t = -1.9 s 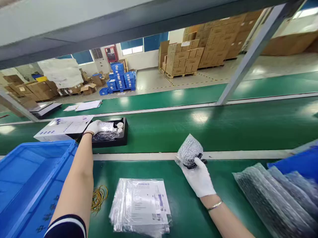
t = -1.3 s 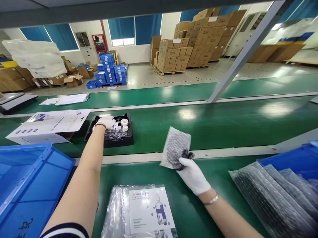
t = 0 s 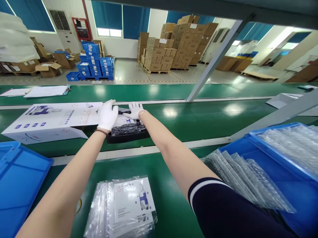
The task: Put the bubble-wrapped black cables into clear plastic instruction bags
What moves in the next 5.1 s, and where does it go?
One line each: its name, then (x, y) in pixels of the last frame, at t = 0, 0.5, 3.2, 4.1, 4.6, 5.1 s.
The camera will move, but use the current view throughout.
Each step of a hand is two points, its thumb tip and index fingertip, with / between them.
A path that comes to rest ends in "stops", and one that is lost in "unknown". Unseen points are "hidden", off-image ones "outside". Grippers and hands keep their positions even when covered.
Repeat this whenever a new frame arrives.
clear bag with instruction leaflet: (125, 120) (137, 123) hidden hidden hidden hidden
bubble-wrapped black cable: (216, 169) (216, 169) (139, 164) (142, 158) (139, 166) (136, 170)
clear bag with instruction leaflet: (133, 200) (133, 200) (156, 203) (161, 190) (163, 184) (154, 185)
left hand: (114, 107)/(114, 102) (77, 196)/(84, 177) (149, 186)/(147, 176) unknown
right hand: (125, 114)/(129, 103) (150, 128)/(142, 125) (160, 188)/(159, 183) (170, 170)/(165, 165) outside outside

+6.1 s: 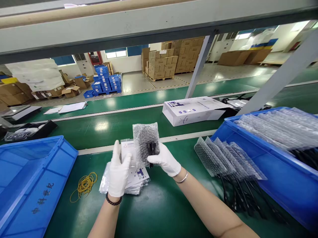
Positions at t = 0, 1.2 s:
bubble-wrapped black cable: (146, 143) (150, 138)
left hand: (128, 154)/(116, 141) (125, 150)/(126, 149)
right hand: (146, 159)/(144, 141) (147, 150)/(147, 143)

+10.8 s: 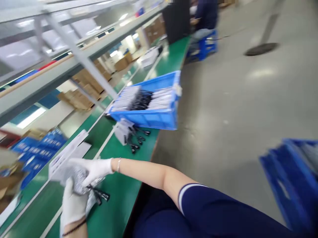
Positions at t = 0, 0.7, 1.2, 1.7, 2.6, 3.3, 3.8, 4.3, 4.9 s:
bubble-wrapped black cable: (72, 176) (52, 181) (60, 179) (62, 178) (54, 188) (57, 177) (60, 170) (61, 163) (58, 167)
clear bag with instruction leaflet: hidden (67, 184) (74, 182) (71, 183) (66, 177) (53, 182) (42, 187) (50, 183) (57, 184)
left hand: (73, 179)/(78, 173) (54, 182)/(64, 176) (62, 181)/(72, 177) (60, 182)/(72, 177) (57, 191)/(57, 184) unknown
right hand: (80, 189)/(66, 167) (59, 178)/(65, 174) (65, 177)/(72, 173) (63, 169)/(66, 169) unknown

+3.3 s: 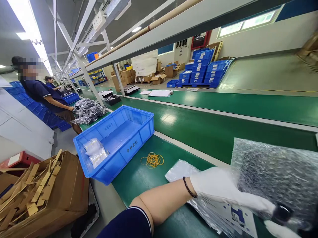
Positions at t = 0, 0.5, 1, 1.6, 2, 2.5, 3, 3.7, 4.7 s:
bubble-wrapped black cable: (269, 166) (317, 180) outside outside outside (297, 186) (293, 184) (287, 183) (278, 181)
clear bag with instruction leaflet: (266, 171) (260, 162) (259, 163) (254, 172) (240, 156) (256, 182) (261, 185) (273, 190) (271, 192)

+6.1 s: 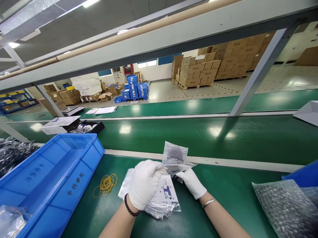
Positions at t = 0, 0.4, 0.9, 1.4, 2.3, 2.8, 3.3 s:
bubble-wrapped black cable: (175, 156) (175, 156) (175, 156) (180, 155) stops
clear bag with instruction leaflet: (174, 167) (171, 165) (167, 164) (165, 163) (124, 124) (111, 123) (120, 128)
left hand: (161, 169)/(164, 170) (159, 167)/(161, 167) (157, 166)/(159, 165) (153, 164)/(155, 164) (119, 129)/(118, 119) (106, 121)/(108, 116) (119, 123)/(116, 122)
right hand: (172, 170)/(171, 167) (172, 170)/(169, 166) (171, 169)/(172, 170) (177, 165)/(175, 160) (182, 160)/(180, 155) (181, 160)/(182, 155) (182, 160)/(183, 156)

